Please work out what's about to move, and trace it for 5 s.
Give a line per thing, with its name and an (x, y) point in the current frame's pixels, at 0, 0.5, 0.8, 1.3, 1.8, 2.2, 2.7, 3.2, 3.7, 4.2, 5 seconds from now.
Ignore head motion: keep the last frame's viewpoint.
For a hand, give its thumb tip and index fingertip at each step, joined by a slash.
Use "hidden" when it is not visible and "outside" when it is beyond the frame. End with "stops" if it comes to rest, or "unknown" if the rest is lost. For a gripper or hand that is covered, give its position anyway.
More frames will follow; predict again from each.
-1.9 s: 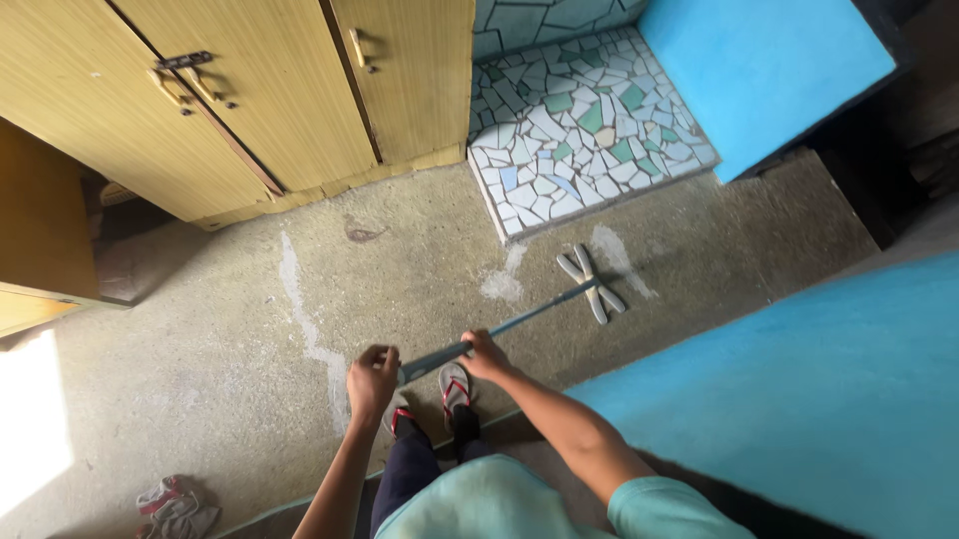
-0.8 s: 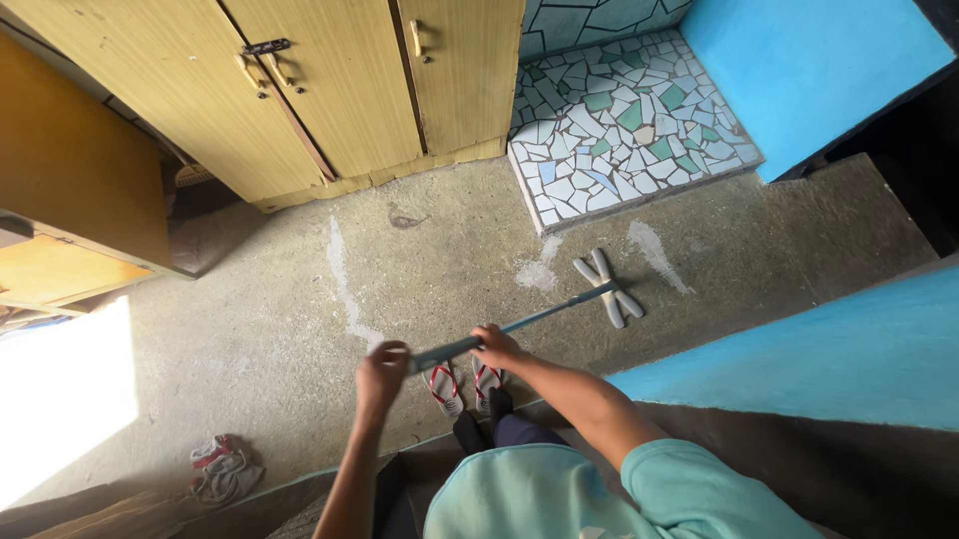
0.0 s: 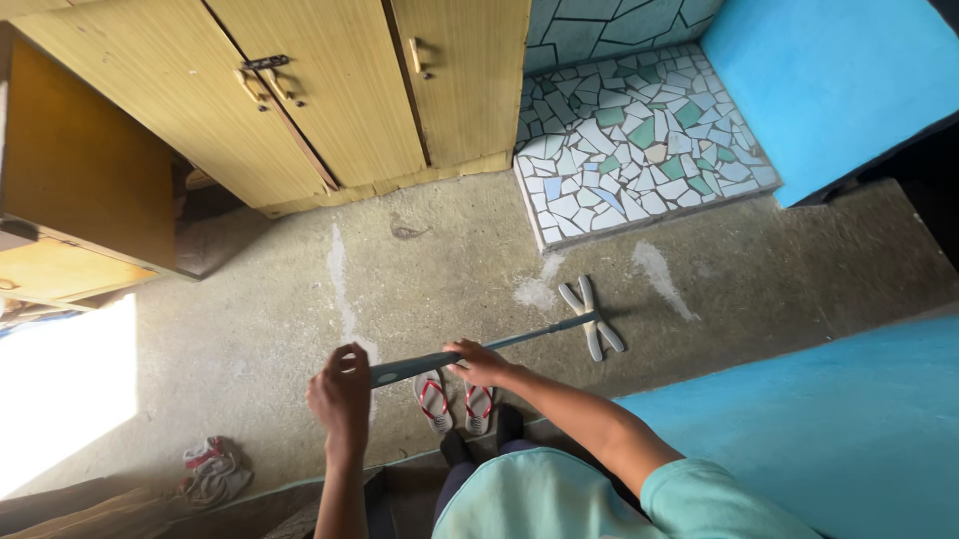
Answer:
blue-handled mop with X-shaped head: (512, 341) (512, 338) (539, 334) (563, 329) (537, 345) (520, 345) (537, 337) (583, 337) (586, 335) (536, 336) (538, 338)
left hand: (353, 345)/(355, 352) (365, 348)/(366, 353) (424, 354)/(426, 351) (467, 349)/(469, 337) (424, 380)/(403, 374) (408, 383)/(372, 381) (436, 372)/(401, 369) (486, 376)/(458, 375) (491, 378)/(466, 372) (427, 365)/(393, 365) (431, 371)/(397, 365)
right hand: (447, 367)/(444, 352) (453, 366)/(449, 349) (489, 357)/(486, 344) (511, 337)/(509, 332) (481, 365)/(470, 358) (454, 368)/(443, 360) (465, 362)/(468, 355) (506, 360)/(511, 356) (514, 359)/(516, 350) (463, 355)/(468, 342) (464, 360)/(464, 354)

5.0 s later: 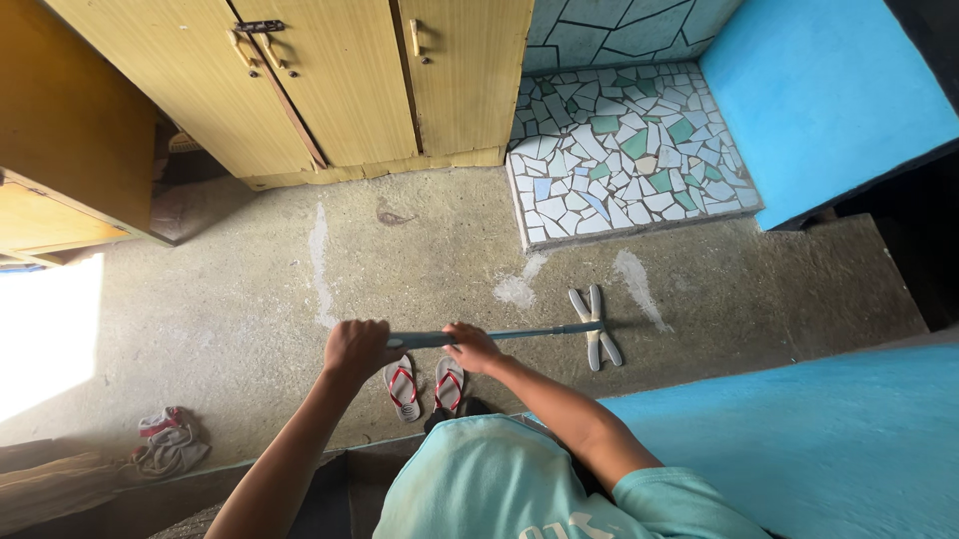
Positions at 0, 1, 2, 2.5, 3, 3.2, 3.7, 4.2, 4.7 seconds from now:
blue-handled mop with X-shaped head: (518, 334) (570, 345) (567, 346) (577, 344) (569, 341) (563, 340) (498, 339) (415, 351) (448, 347)
left hand: (408, 354)/(375, 345) (471, 390)/(454, 373) (459, 386)/(442, 379) (467, 385)/(454, 369) (455, 355)/(452, 352) (447, 338)/(455, 342) (383, 330)/(389, 351) (212, 352)/(228, 381) (251, 347)/(264, 370)
right hand: (443, 348)/(445, 343) (503, 363)/(510, 365) (499, 369)/(504, 369) (504, 362)/(510, 364) (502, 360)/(506, 361) (503, 352)/(507, 355) (438, 343)/(446, 340) (345, 378)/(352, 371) (370, 370)/(379, 366)

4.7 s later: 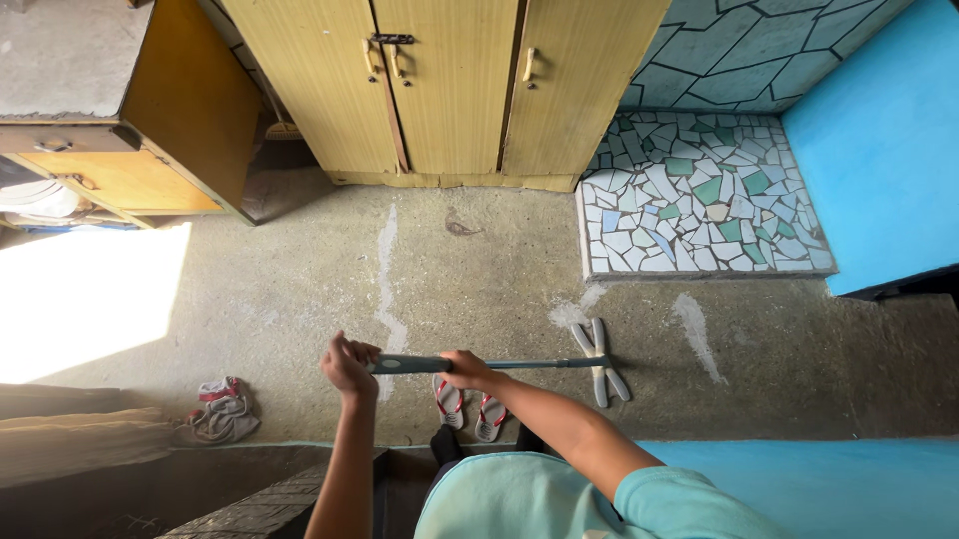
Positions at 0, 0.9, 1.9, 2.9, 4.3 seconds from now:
blue-handled mop with X-shaped head: (517, 364) (652, 365) (502, 349) (628, 362) (638, 372)
left hand: (340, 334)/(350, 358) (547, 322)/(553, 349) (299, 319)/(310, 353) (500, 344)/(501, 364) (536, 396)/(528, 377)
right hand: (434, 373)/(443, 371) (593, 360)/(600, 351) (421, 359)/(427, 349) (560, 369)/(564, 358) (559, 388)/(564, 371)

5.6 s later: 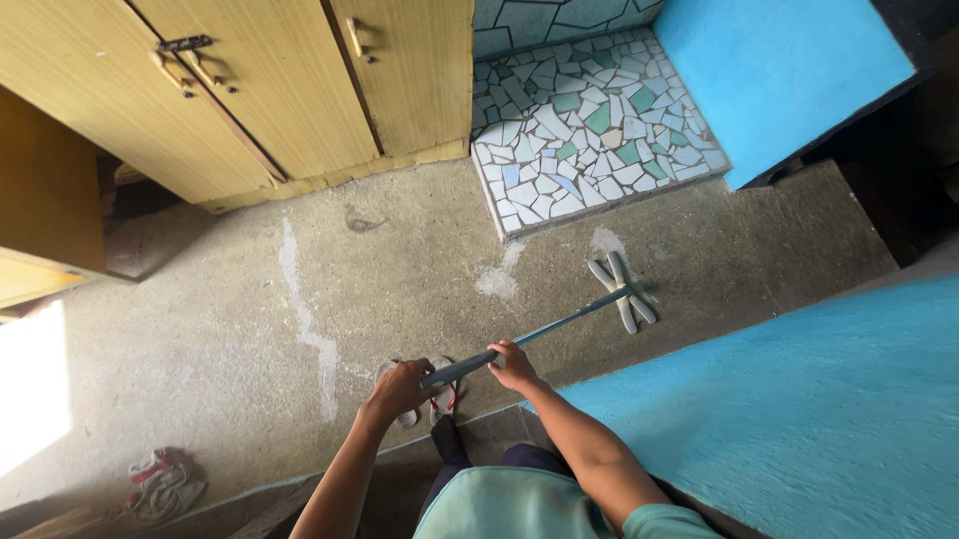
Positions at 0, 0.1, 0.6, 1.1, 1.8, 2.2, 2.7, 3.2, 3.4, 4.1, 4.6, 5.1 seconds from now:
blue-handled mop with X-shaped head: (542, 331) (542, 330) (532, 330) (515, 335) (535, 322) (536, 318) (540, 313) (536, 321) (539, 323) (538, 328) (523, 325) (476, 330)
left hand: (438, 393)/(430, 373) (437, 395)/(430, 376) (425, 381)/(415, 371) (401, 385)/(395, 368) (433, 369)/(421, 366) (432, 369)/(422, 367) (438, 361)/(428, 361) (439, 370)/(432, 368) (442, 378)/(436, 374) (442, 387)/(435, 383) (417, 371)/(410, 369) (346, 366)/(331, 358)
right hand: (483, 362)/(484, 343) (482, 363)/(483, 342) (476, 361)/(476, 338) (470, 364)/(467, 343) (477, 356)/(484, 327) (476, 361)/(488, 328) (479, 360)/(494, 322) (478, 365)/(493, 328) (478, 369)/(495, 334) (482, 376)/(495, 339) (474, 370)/(475, 332) (445, 369)/(433, 336)

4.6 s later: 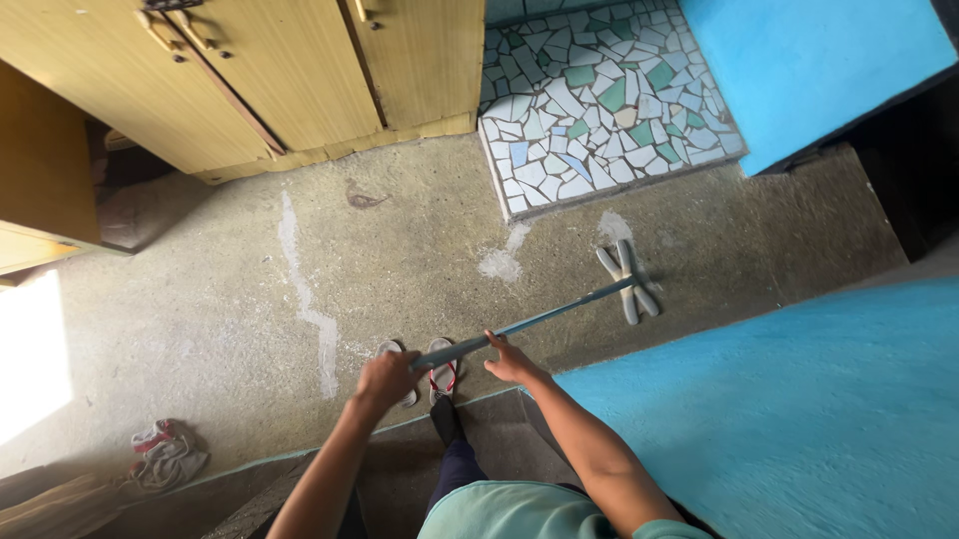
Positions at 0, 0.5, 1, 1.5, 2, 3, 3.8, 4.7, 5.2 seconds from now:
blue-handled mop with X-shaped head: (536, 319) (490, 326) (498, 325) (513, 320) (562, 310) (546, 325) (486, 339) (568, 314) (550, 318)
left hand: (428, 366)/(420, 363) (357, 365)/(341, 356) (376, 360)/(356, 352) (389, 349)/(366, 341) (455, 335)/(438, 328) (430, 370)/(427, 347) (364, 386)/(355, 368) (479, 356)/(477, 340) (448, 375)/(447, 358)
right hand: (484, 363)/(486, 324) (456, 363)/(444, 329) (469, 370)/(450, 328) (470, 355)/(459, 315) (499, 337)/(504, 298) (481, 346)/(488, 331) (413, 376)/(424, 358) (511, 344)/(524, 311) (499, 345)/(495, 328)

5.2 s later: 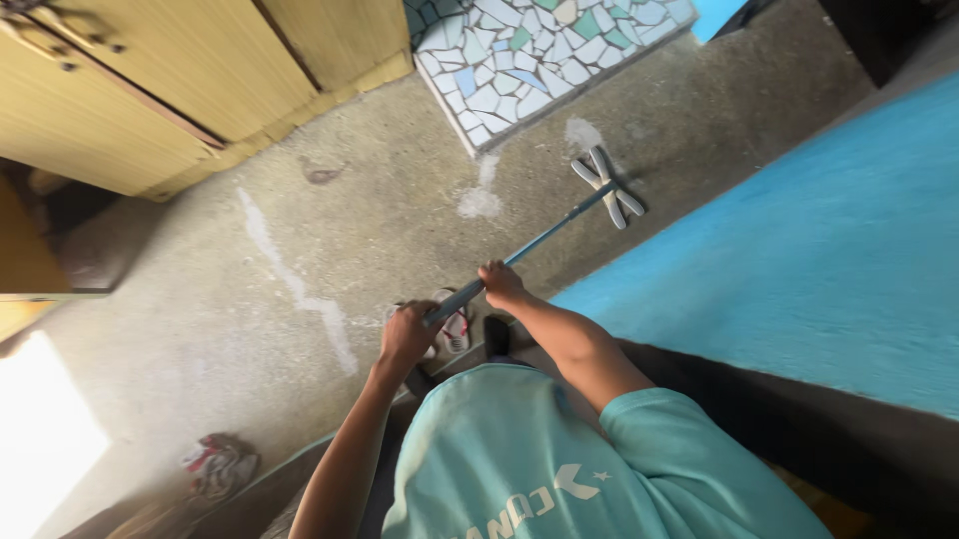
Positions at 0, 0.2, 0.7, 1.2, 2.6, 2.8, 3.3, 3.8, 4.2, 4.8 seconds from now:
blue-handled mop with X-shaped head: (532, 244) (511, 253) (501, 251) (508, 261) (504, 270) (466, 294) (441, 308) (448, 318) (448, 312) (472, 305)
left hand: (443, 321)/(438, 305) (400, 342)/(393, 330) (405, 321)/(394, 311) (418, 327)/(418, 326) (399, 347)/(394, 343) (331, 370)/(333, 375) (278, 375)/(285, 375) (305, 387)/(299, 384) (312, 361)/(312, 363) (327, 331)/(335, 347)
right hand: (491, 285)/(484, 269) (454, 302)/(448, 291) (446, 302)/(447, 275) (450, 300)/(462, 284) (440, 296)/(432, 315) (399, 322)/(404, 339) (395, 359)/(375, 338) (395, 375)/(385, 361) (400, 362)/(395, 347) (420, 321)/(428, 319)

